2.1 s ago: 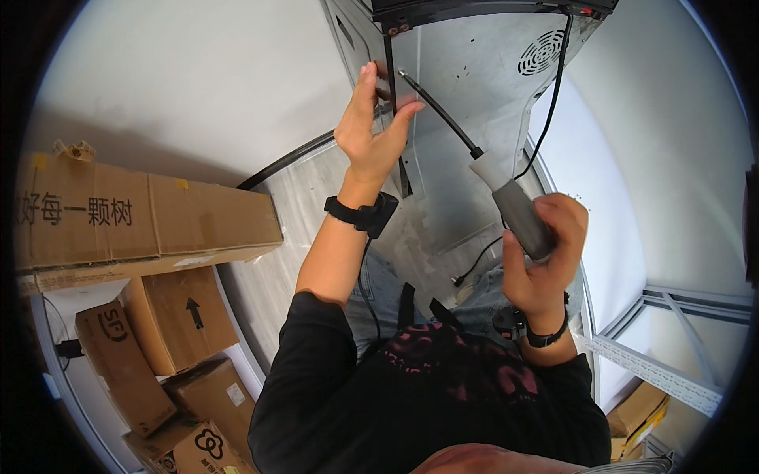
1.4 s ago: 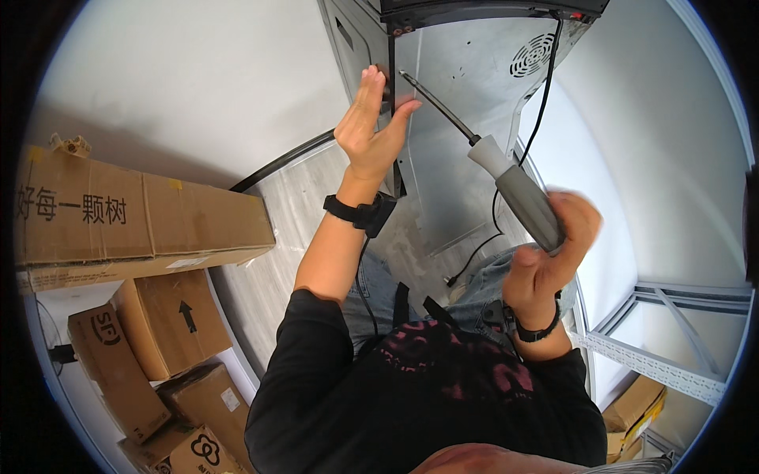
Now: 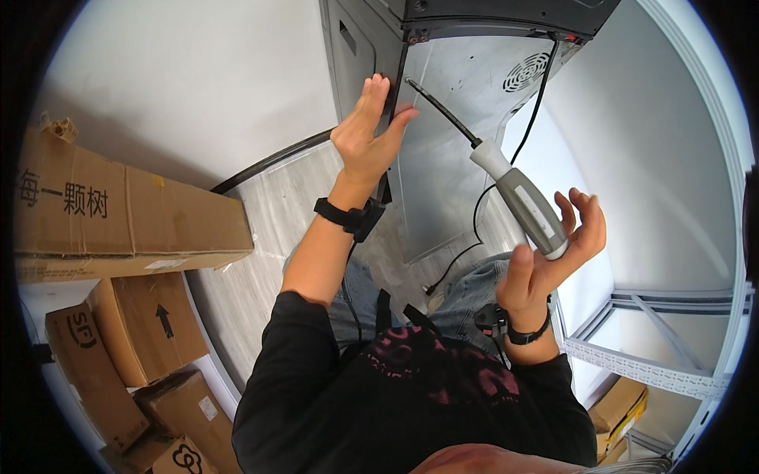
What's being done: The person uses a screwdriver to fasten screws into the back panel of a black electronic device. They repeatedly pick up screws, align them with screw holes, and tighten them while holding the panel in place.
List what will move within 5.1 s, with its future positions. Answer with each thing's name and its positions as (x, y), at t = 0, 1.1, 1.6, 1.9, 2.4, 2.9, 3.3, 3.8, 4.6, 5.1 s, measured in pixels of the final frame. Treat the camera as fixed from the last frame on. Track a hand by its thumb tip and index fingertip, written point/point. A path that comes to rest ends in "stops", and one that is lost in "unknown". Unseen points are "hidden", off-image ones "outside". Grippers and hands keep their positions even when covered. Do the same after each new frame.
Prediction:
gray-handled screwdriver: (490, 159) (478, 168) (476, 164) (481, 159) (475, 165) (504, 180) (611, 179) (621, 201) (572, 228) (559, 221)
small silver screw: hidden hidden hidden hidden hidden hidden hidden hidden (532, 206) (532, 181)
left hand: (410, 106)/(380, 75) (410, 105)/(382, 76) (409, 107)/(383, 81) (410, 107)/(383, 80) (410, 107)/(383, 80) (409, 105)/(380, 75) (401, 109)/(377, 83) (501, 191)/(508, 182) (528, 205)/(533, 203) (531, 179)/(531, 183)
right hand: (526, 248)/(590, 201) (495, 242)/(581, 218) (490, 242)/(552, 214) (501, 238)/(570, 216) (475, 238)/(522, 205) (507, 283)/(565, 229) (658, 220)/(647, 202) (637, 228)/(627, 219) (580, 242)/(571, 236) (570, 233)/(567, 226)

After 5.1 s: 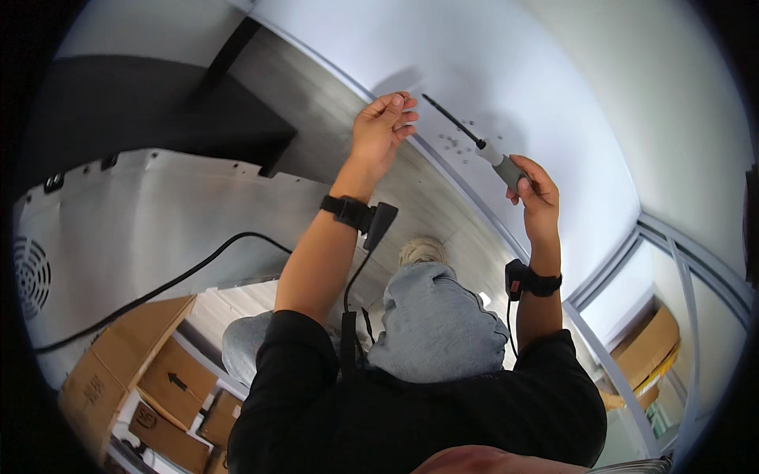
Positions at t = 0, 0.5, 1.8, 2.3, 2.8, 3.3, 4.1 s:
gray-handled screwdriver: (491, 154) (425, 128) (121, 287) (131, 243) (126, 249) (108, 256) (96, 265)
small silver screw: (406, 96) (305, 107) (100, 115) (51, 149) (52, 146) hidden hidden
left hand: (398, 95)/(409, 97) (289, 107)/(308, 103) (75, 147)/(86, 127) (66, 142)/(76, 115) (65, 140)/(71, 121) (63, 165)/(68, 135) (62, 161)/(82, 140)
right hand: (521, 177)/(513, 159) (471, 146)/(459, 122) (244, 395)/(225, 410) (225, 349)/(195, 359) (212, 358)/(189, 359) (206, 372)/(181, 351) (195, 399)/(161, 428)

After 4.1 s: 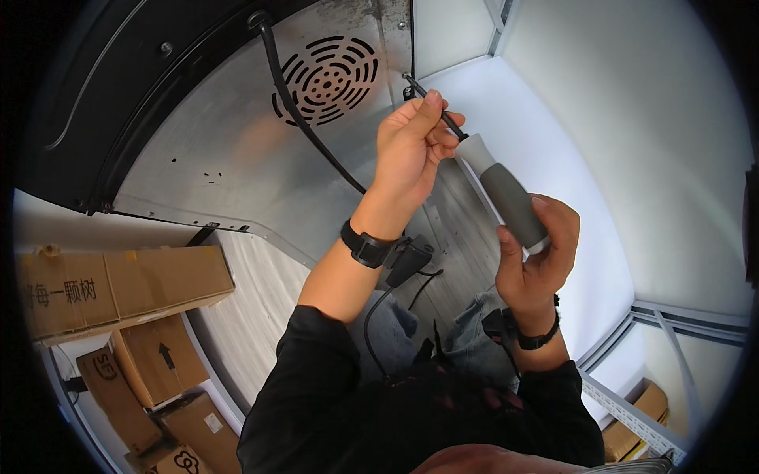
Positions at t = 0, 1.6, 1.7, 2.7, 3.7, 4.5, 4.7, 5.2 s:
gray-handled screwdriver: (474, 153) (470, 148) (472, 148) (512, 153) (548, 252) (539, 226) (538, 209) (511, 181)
small silver screw: hidden hidden hidden hidden (513, 221) (500, 178) (487, 164) (427, 141)
left hand: (428, 95)/(447, 103) (436, 92)/(453, 111) (438, 92)/(455, 109) (475, 113)/(474, 131) (512, 223)/(514, 217) (494, 175)/(501, 179) (481, 159)/(488, 164) (427, 139)/(438, 143)
right hand: (506, 220)/(539, 194) (485, 225)/(520, 199) (486, 223)/(521, 195) (553, 202)/(567, 185) (550, 267)/(551, 265) (547, 247)/(550, 229) (549, 231)/(551, 212) (543, 211)/(549, 184)

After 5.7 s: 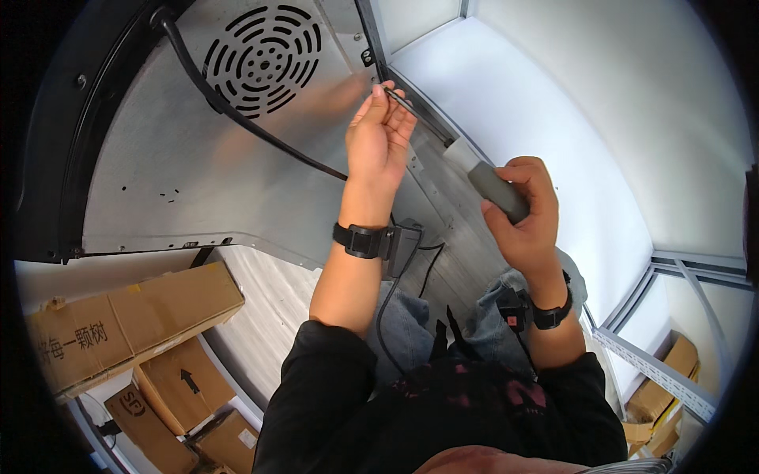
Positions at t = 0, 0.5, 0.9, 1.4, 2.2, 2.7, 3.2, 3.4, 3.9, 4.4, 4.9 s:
gray-handled screwdriver: (463, 156) (445, 149) (444, 145) (448, 139) (443, 142) (444, 139) (442, 143) stops
left hand: (377, 87)/(392, 84) (372, 87)/(384, 81) (379, 88)/(398, 81) (380, 86)/(399, 83) (389, 90)/(402, 92) (388, 89)/(406, 91) (392, 92)/(404, 94) (388, 93)/(404, 88) (389, 92)/(399, 95) (391, 93)/(401, 97) (391, 91)/(395, 101)
right hand: (491, 204)/(501, 176) (472, 198)/(485, 170) (472, 195)/(488, 160) (478, 196)/(502, 160) (468, 199)/(498, 156) (485, 189)/(516, 147) (464, 198)/(493, 159) (468, 194)/(490, 162) (480, 184)/(487, 157) (492, 176)/(483, 161) (489, 176)/(480, 160)

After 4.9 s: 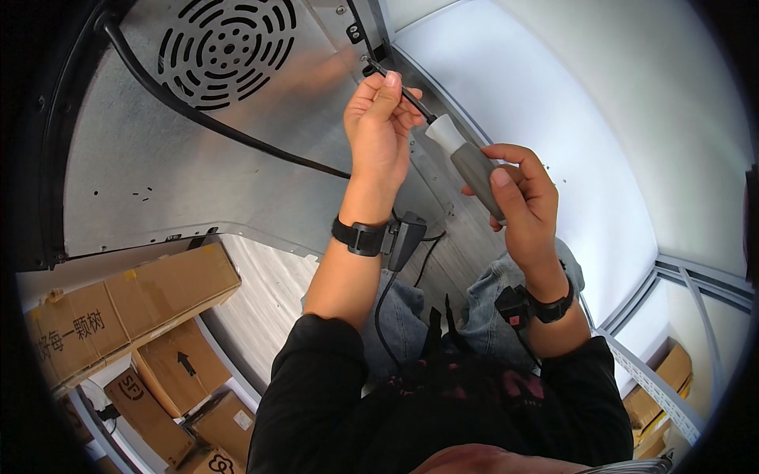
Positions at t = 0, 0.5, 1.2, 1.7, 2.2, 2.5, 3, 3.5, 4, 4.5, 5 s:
gray-handled screwdriver: (445, 133) (447, 131) (597, 155) (574, 207) (552, 196) (538, 180) (533, 161) (401, 213) (257, 302) (251, 289) (236, 292)
small silver screw: hidden hidden hidden (523, 180) (502, 155) (474, 144) (446, 135) (286, 188) (231, 171) (205, 182) (174, 215)
left hand: (389, 71)/(393, 82) (393, 70)/(400, 82) (547, 147)/(547, 140) (523, 183)/(523, 178) (500, 148)/(506, 149) (472, 142)/(480, 143) (440, 134)/(448, 130) (245, 232)/(258, 218) (188, 216)/(196, 209) (189, 206)/(196, 205) (191, 220)/(202, 208)
right hand: (495, 170)/(486, 151) (497, 167)/(488, 151) (610, 177)/(607, 167) (581, 222)/(579, 218) (564, 213)/(565, 198) (554, 197)/(552, 180) (556, 180)/(553, 151) (464, 245)/(451, 185) (298, 348)/(293, 329) (279, 343)/(278, 325) (262, 355)/(254, 332)

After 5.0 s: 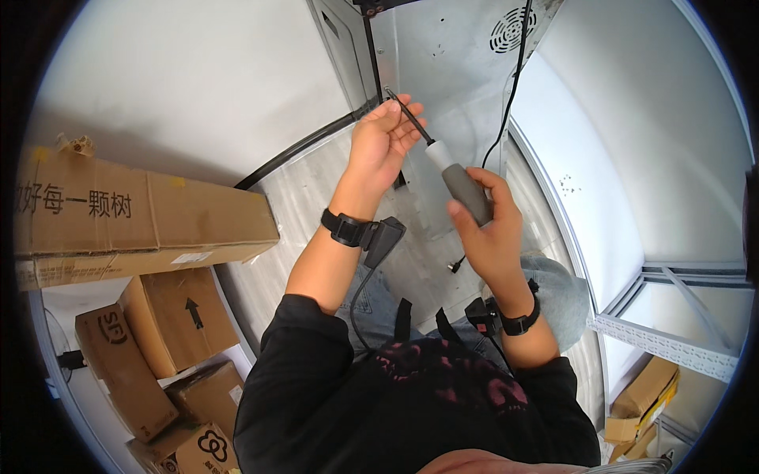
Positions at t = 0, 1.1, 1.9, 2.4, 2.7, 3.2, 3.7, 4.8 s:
gray-handled screwdriver: (440, 155) (444, 148) (446, 149) (441, 151) (438, 159) (536, 170) (598, 184) (572, 209)
left hand: (395, 102)/(408, 99) (406, 100)/(420, 108) (408, 100)/(424, 111) (405, 108)/(422, 108) (408, 119)/(422, 112) (499, 135)/(506, 133) (578, 161)/(578, 160) (550, 166)/(550, 168)
right hand: (454, 206)/(472, 173) (466, 210)/(496, 183) (474, 197)/(489, 177) (491, 180)/(476, 172) (473, 198)/(466, 185) (566, 211)/(565, 186) (609, 199)/(605, 192) (575, 222)/(577, 214)

